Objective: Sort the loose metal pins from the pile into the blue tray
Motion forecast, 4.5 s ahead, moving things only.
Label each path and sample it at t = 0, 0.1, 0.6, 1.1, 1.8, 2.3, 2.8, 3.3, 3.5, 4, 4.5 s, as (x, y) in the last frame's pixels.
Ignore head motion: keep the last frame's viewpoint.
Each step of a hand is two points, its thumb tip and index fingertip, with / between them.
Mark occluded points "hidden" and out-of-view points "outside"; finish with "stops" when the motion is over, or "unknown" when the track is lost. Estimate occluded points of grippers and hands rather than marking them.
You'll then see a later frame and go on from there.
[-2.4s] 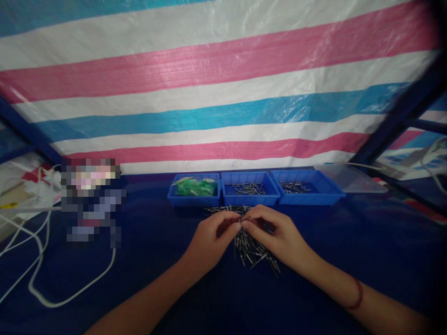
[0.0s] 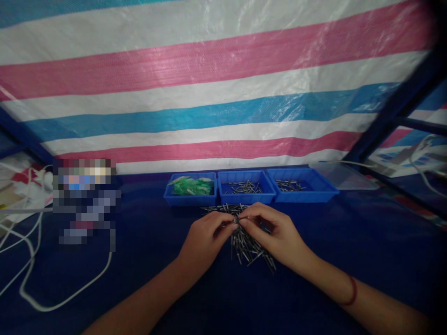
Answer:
metal pin: (237, 220) (237, 219) (241, 205) hidden hidden hidden hidden hidden hidden hidden hidden
metal pin: hidden hidden hidden hidden (237, 223) (239, 221) (240, 221) (237, 216) (235, 217) (279, 173) hidden
left hand: (236, 226)/(237, 224) (235, 226)/(236, 225) (237, 228)/(236, 209) (226, 235)/(229, 228) (235, 226)/(238, 225) (243, 229)/(245, 231) (244, 229)/(246, 229) (235, 221)/(235, 220) (234, 220)/(235, 219) (234, 229)/(232, 217) (227, 228)/(229, 227)
right hand: (243, 221)/(240, 223) (242, 221)/(240, 222) (252, 209)/(247, 209) (280, 182)/(279, 174) (241, 229)/(236, 225) (243, 220)/(244, 225) (245, 221)/(244, 224) (246, 218)/(242, 219) (245, 219)/(241, 220) (284, 180)/(283, 181) (262, 200)/(260, 198)

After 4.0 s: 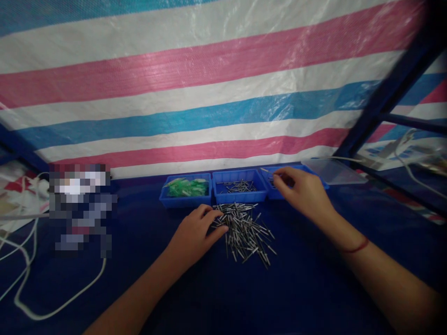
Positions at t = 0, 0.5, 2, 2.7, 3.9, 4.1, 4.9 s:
left hand: (226, 228)/(225, 216) (220, 228)/(222, 227) (233, 225)/(235, 227) (229, 222)/(228, 224) (232, 236)/(235, 238) (228, 228)/(233, 228) (231, 227)/(236, 225)
right hand: (273, 179)/(272, 179) (252, 199)/(251, 196) (236, 218)/(235, 220) (238, 216)/(235, 217) (247, 208)/(243, 207) (237, 227)/(232, 225) (233, 228)/(226, 228)

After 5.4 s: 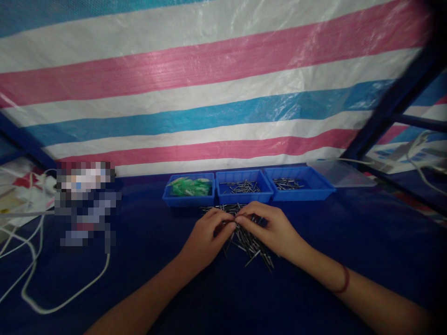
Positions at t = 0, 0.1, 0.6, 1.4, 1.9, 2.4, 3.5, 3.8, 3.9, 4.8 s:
left hand: (235, 225)/(237, 225) (235, 225)/(237, 228) (236, 224)/(240, 224) (232, 225)/(232, 215) (218, 237)/(229, 233) (226, 223)/(228, 225) (234, 225)/(233, 225) (231, 222)/(231, 222) (230, 221)/(230, 221) (213, 220)/(210, 209)
right hand: (239, 220)/(237, 222) (239, 219)/(238, 222) (242, 217)/(238, 218) (242, 216)/(238, 219) (287, 175)/(286, 171) (246, 215)/(238, 215) (240, 220)/(237, 221) (242, 220)/(239, 220) (241, 222)/(238, 223) (269, 197)/(267, 200)

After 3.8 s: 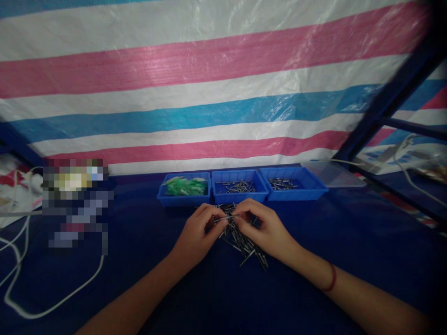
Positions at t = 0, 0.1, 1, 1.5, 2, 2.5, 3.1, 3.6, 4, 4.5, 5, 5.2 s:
left hand: (226, 221)/(226, 222) (225, 221)/(225, 221) (209, 220)/(206, 209) (213, 220)/(209, 210) (215, 222)/(215, 214) (218, 222)/(220, 215) (237, 241)/(237, 219) (235, 235)/(233, 218) (227, 222)/(228, 214) (222, 217)/(225, 216) stops
right hand: (237, 220)/(235, 219) (236, 222)/(233, 223) (264, 197)/(262, 200) (249, 220)/(251, 215) (240, 221)/(235, 207) (249, 264)/(232, 215) (246, 228)/(240, 226) (242, 216)/(232, 213) (236, 219)/(234, 215) (229, 225)/(224, 224) stops

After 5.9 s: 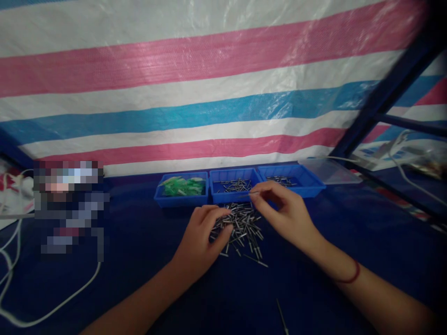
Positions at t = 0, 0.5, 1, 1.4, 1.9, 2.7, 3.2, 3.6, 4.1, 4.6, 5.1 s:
metal pin: (282, 316) (276, 322) (231, 223) (232, 222) (234, 220) (228, 217) (240, 195) hidden hidden hidden hidden
metal pin: (223, 255) (223, 255) (223, 255) (223, 255) (223, 255) (223, 255) (223, 255) (220, 257) (224, 232) (224, 225) (226, 225)
left hand: (229, 228)/(233, 215) outside (226, 223)/(233, 224) (233, 229)/(235, 226) (234, 227)/(240, 229) (227, 223)/(227, 221) (225, 229)/(227, 222) (216, 255)/(217, 252) (222, 233)/(224, 235) (224, 223)/(224, 224) (225, 223)/(226, 225)
right hand: (253, 197)/(251, 195) (290, 171)/(290, 160) (236, 229)/(229, 226) (234, 221)/(234, 224) (237, 219)/(236, 222) (237, 218)/(234, 218) (252, 201)/(247, 201) (275, 178)/(273, 172) (230, 236)/(228, 243) (229, 231)/(226, 236) (230, 231)/(225, 236)

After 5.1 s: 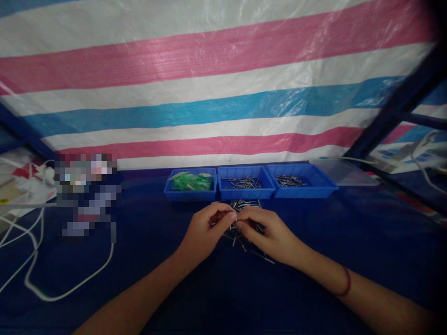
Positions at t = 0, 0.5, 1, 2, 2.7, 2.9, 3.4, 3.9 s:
metal pin: (264, 257) (264, 257) (264, 257) (263, 261) (234, 219) (233, 216) (235, 217) (237, 214)
left hand: (235, 216)/(235, 219) (234, 217)/(237, 216) (236, 218)/(237, 217) (255, 254)/(255, 254) (230, 221)/(232, 223) (231, 216)/(233, 207) (233, 215)/(234, 218) (232, 214)/(234, 214)
right hand: (239, 224)/(234, 229) (241, 223)/(243, 227) (247, 218)/(246, 219) (256, 203)/(253, 204) (238, 221)/(240, 233) (236, 222)/(235, 231) (238, 224)/(233, 227) (240, 220)/(239, 225)

